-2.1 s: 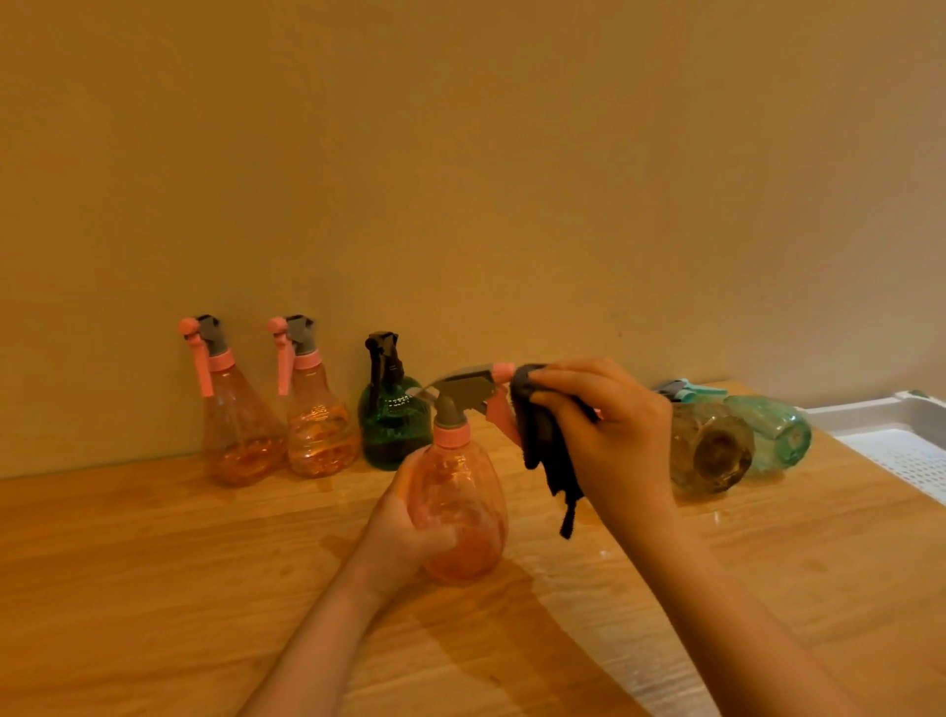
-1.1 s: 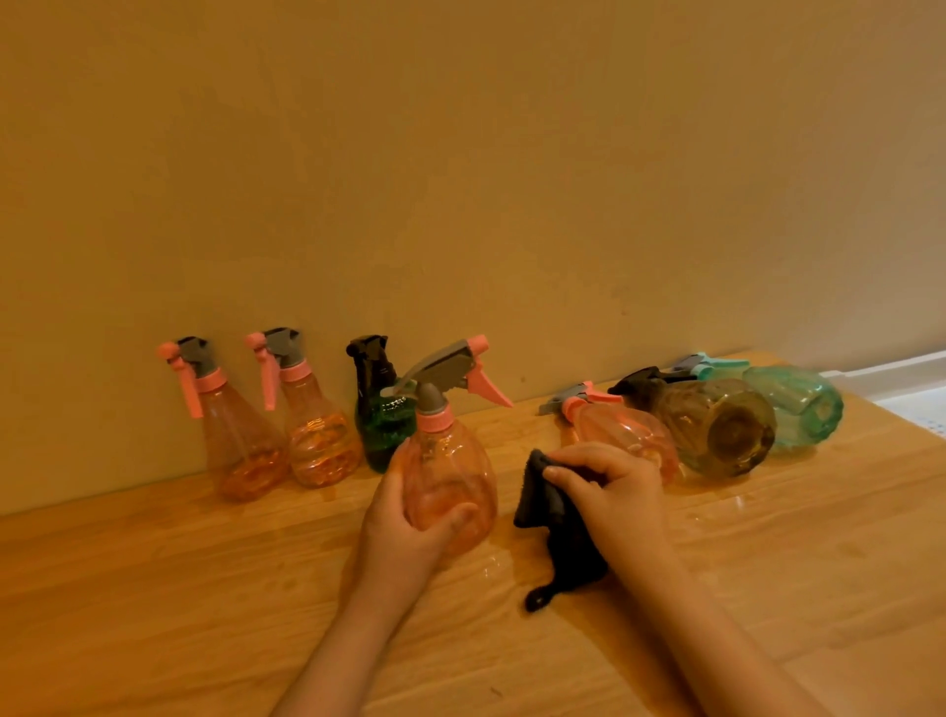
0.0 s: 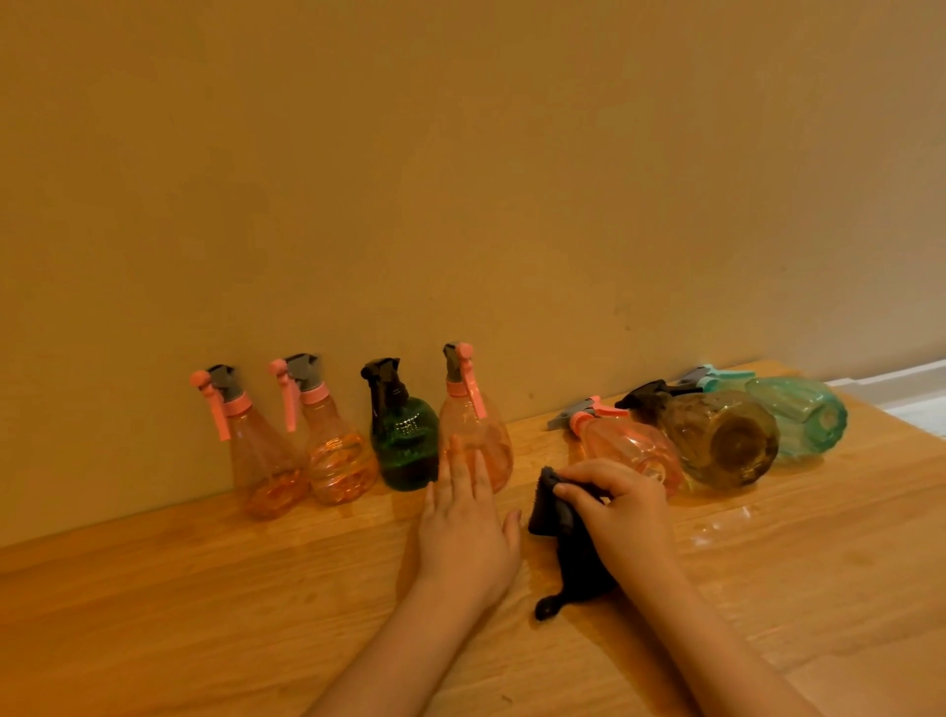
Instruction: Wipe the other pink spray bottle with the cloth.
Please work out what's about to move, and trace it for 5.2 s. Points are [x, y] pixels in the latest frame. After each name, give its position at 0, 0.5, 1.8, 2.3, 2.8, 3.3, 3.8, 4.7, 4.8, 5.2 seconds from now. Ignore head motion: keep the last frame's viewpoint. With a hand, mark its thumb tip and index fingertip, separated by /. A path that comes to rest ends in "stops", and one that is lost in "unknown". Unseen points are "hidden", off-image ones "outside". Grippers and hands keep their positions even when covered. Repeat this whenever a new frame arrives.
rounded pink spray bottle: [471, 430] [473, 412] stops
conical pink spray bottle: [622, 445] [622, 445] [601, 472] [573, 482] [576, 488] [569, 488] [562, 486] [571, 499] [570, 498] [572, 491]
dark cloth: [571, 540] [571, 540] [685, 534] [650, 559] [650, 559] [649, 557] [640, 561] [609, 471] [611, 492] [635, 605]
left hand: [517, 496]/[471, 437] [518, 481]/[488, 426] [610, 462]/[580, 450] [602, 516]/[560, 445] [599, 503]/[569, 460] [605, 493]/[573, 464] [581, 504]/[564, 458] [586, 493]/[552, 438] [578, 489]/[548, 436] [571, 488]/[547, 434]
right hand: [558, 488]/[549, 476] [560, 487]/[551, 475] [686, 489]/[683, 473] [625, 512]/[620, 494] [632, 510]/[627, 491] [627, 508]/[625, 496] [622, 513]/[615, 500] [579, 424]/[567, 419] [581, 445]/[567, 439] [616, 567]/[602, 558]

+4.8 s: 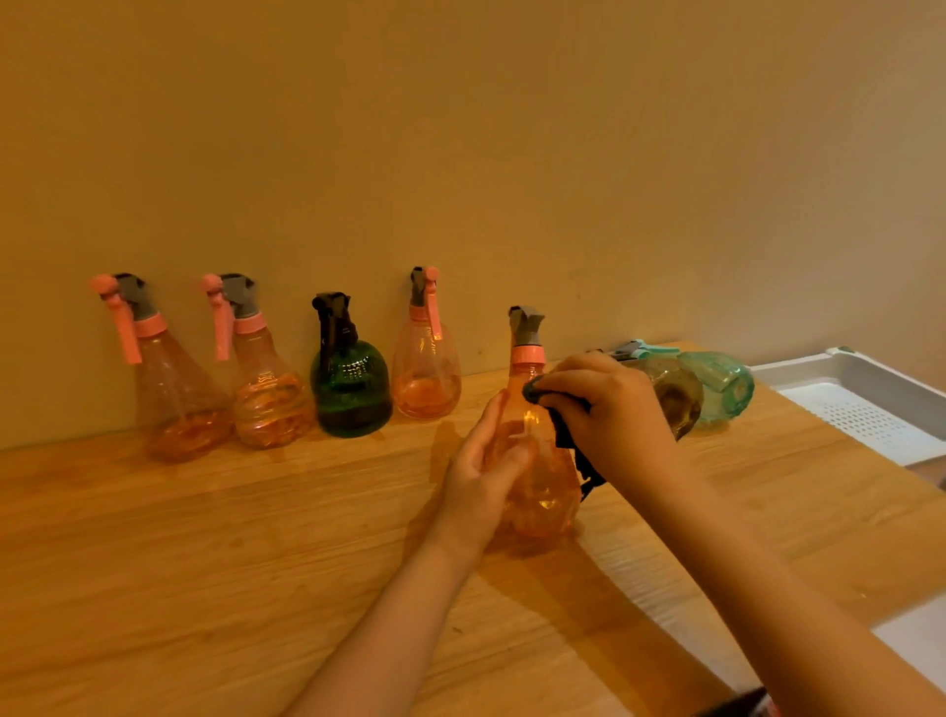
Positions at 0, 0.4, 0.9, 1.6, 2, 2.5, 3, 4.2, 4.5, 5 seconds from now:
conical pink spray bottle: [531, 442] [532, 436] [511, 434] [524, 444] [508, 441] [505, 435] [505, 432] [505, 431] [504, 431] [510, 439]
dark cloth: [571, 438] [587, 538] [572, 554] [563, 421] [574, 488] [536, 535] [548, 539] [545, 549] [560, 543] [550, 419]
left hand: [537, 435]/[508, 385] [530, 434]/[507, 383] [510, 422]/[496, 386] [536, 448]/[516, 387] [527, 434]/[501, 385] [517, 433]/[516, 395] [517, 429]/[523, 392] [533, 443]/[507, 387] [514, 438]/[509, 396] [525, 446]/[519, 397]
right hand: [546, 392]/[532, 386] [572, 505]/[559, 497] [562, 520]/[548, 505] [535, 375]/[532, 368] [545, 443]/[537, 430] [528, 507]/[514, 493] [535, 494]/[527, 480] [534, 525]/[526, 510] [549, 509]/[538, 499] [534, 366]/[529, 355]

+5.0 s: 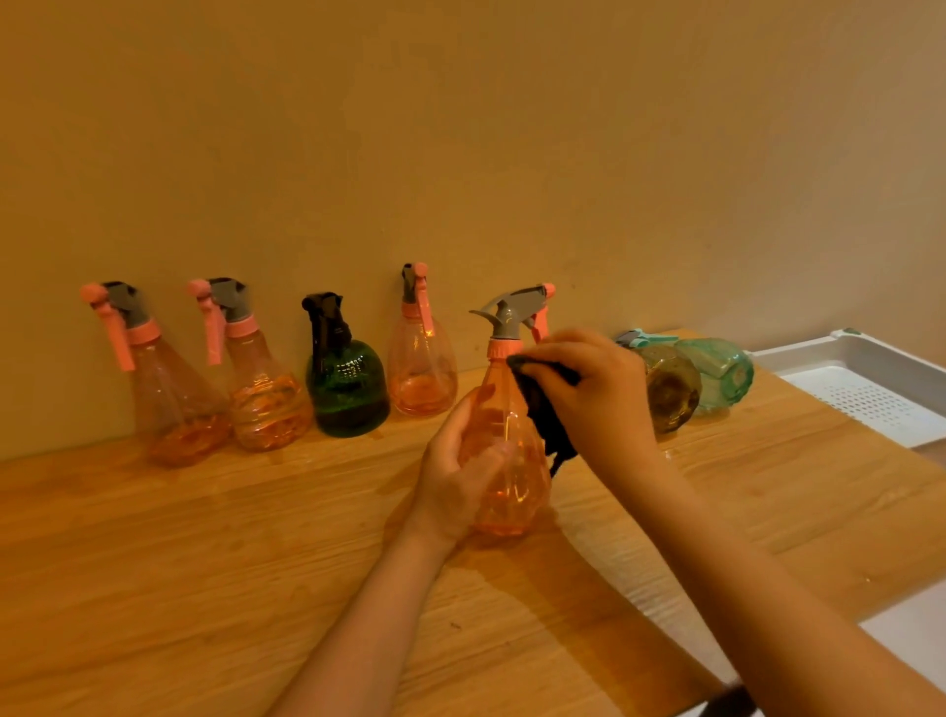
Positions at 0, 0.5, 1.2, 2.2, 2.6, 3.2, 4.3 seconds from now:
conical pink spray bottle: [504, 435] [489, 427] [486, 425] [479, 419] [479, 423] [482, 425] [475, 419]
dark cloth: [544, 412] [553, 553] [558, 527] [539, 531] [550, 535] [527, 437] [541, 523]
left hand: [518, 441]/[512, 392] [500, 425]/[504, 394] [508, 425]/[490, 390] [493, 421]/[486, 399] [500, 422]/[484, 398] [491, 422]/[484, 389] [493, 420]/[479, 392]
right hand: [526, 360]/[521, 349] [531, 514]/[519, 500] [547, 484]/[544, 469] [514, 497]/[509, 484] [526, 498]/[522, 482] [508, 405]/[497, 390] [524, 488]/[516, 476]

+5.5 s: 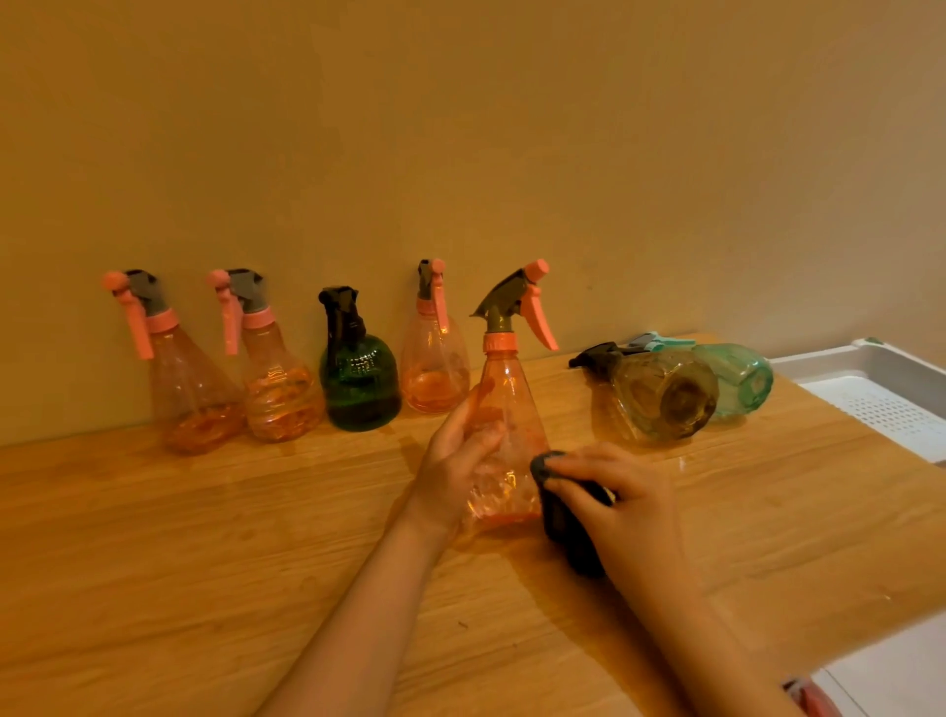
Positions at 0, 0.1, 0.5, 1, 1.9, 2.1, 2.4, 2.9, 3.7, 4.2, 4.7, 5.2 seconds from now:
dark cloth: [563, 519] [562, 534] [536, 541] [548, 523] [560, 534] [556, 535] [553, 539] [549, 456] [540, 535] [554, 528] [541, 403] [554, 542]
left hand: [506, 425]/[510, 389] [505, 423]/[510, 388] [528, 434]/[509, 385] [504, 434]/[513, 397] [521, 431]/[516, 394] [535, 433]/[508, 385] [527, 428]/[514, 399] [508, 421]/[510, 387] [491, 404]/[499, 402] [515, 417]/[498, 382] [501, 424]/[515, 398] [507, 409]/[502, 389]
right hand: [543, 481]/[543, 460] [543, 507]/[539, 488] [521, 515]/[512, 501] [533, 483]/[530, 466] [543, 506]/[539, 487] [542, 501]/[534, 485] [529, 505]/[527, 492] [528, 410]/[526, 396] [522, 502]/[518, 491] [533, 492]/[531, 480] [522, 362]/[519, 351] [529, 512]/[524, 498]

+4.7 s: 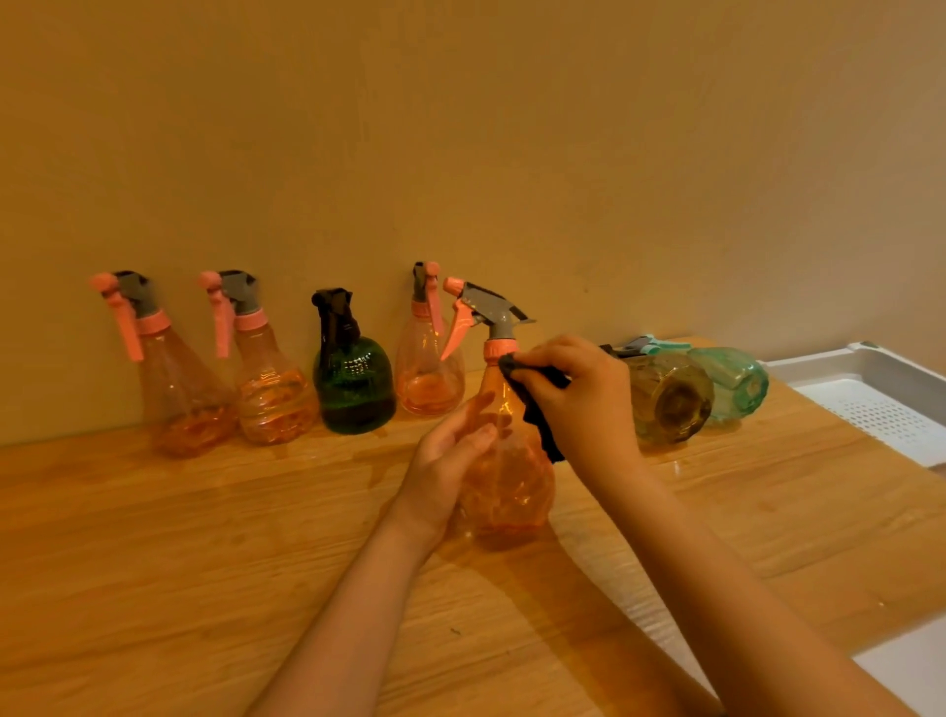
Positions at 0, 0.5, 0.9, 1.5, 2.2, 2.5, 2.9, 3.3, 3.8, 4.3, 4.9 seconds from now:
conical pink spray bottle: [503, 436] [493, 425] [492, 422] [502, 430] [495, 422] [499, 422] [501, 420] [511, 436] [519, 432] [518, 429] [527, 437]
dark cloth: [537, 408] [548, 548] [543, 550] [545, 448] [543, 542] [533, 541] [549, 538] [546, 426] [567, 565] [547, 549] [564, 441]
left hand: [496, 428]/[511, 402] [502, 413]/[498, 393] [505, 432]/[498, 394] [504, 437]/[510, 392] [499, 425]/[501, 396] [529, 446]/[507, 397] [506, 435]/[507, 401] [522, 459]/[524, 413] [527, 450]/[529, 408] [536, 449]/[526, 407] [537, 457]/[532, 409]
right hand: [518, 367]/[514, 355] [524, 518]/[519, 503] [522, 518]/[521, 507] [528, 404]/[524, 396] [521, 513]/[516, 502] [516, 516]/[510, 508] [526, 503]/[528, 494] [526, 361]/[520, 357] [540, 535]/[540, 515] [533, 525]/[530, 515] [546, 390]/[548, 376]

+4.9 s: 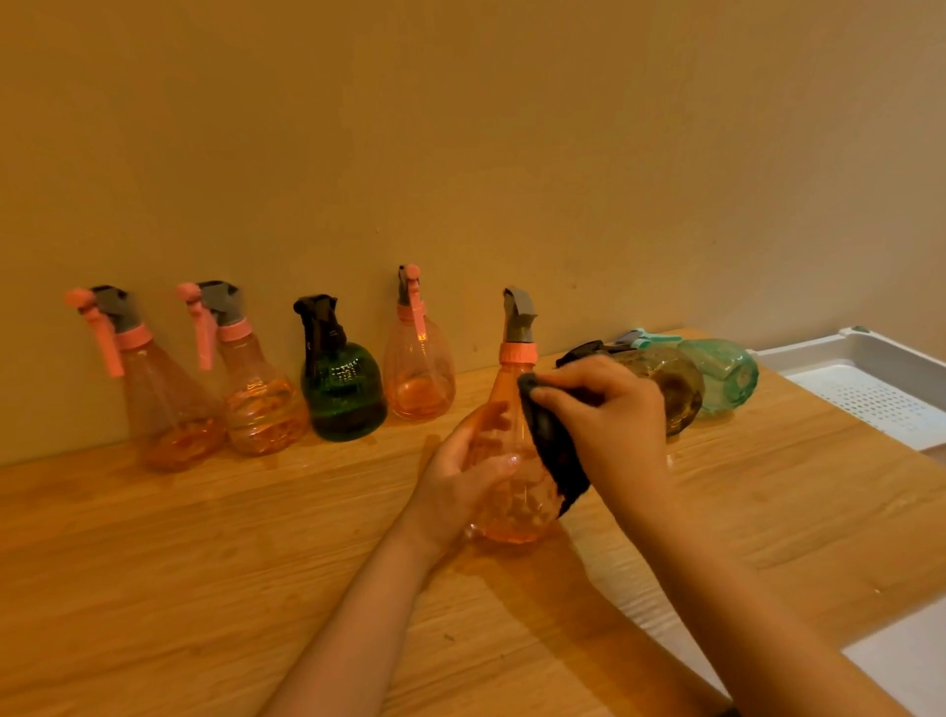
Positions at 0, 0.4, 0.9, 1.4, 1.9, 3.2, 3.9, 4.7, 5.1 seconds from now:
conical pink spray bottle: [514, 438] [500, 433] [499, 428] [503, 427] [507, 433] [505, 440] [513, 440] [533, 438] [520, 437]
dark cloth: [551, 441] [555, 507] [531, 549] [551, 537] [548, 440] [577, 527] [583, 525] [573, 417] [574, 554]
left hand: [524, 458]/[520, 409] [501, 441]/[506, 397] [526, 448]/[507, 395] [502, 443]/[507, 397] [500, 444]/[510, 399] [498, 422]/[504, 402] [536, 458]/[502, 392] [550, 501]/[517, 397] [535, 476]/[511, 400]
right hand: [531, 389]/[532, 376] [534, 472]/[531, 453] [513, 531]/[509, 518] [531, 498]/[529, 491] [529, 400]/[525, 380] [560, 492]/[558, 474] [566, 490]/[566, 476] [560, 375]/[553, 359] [555, 517]/[544, 502]

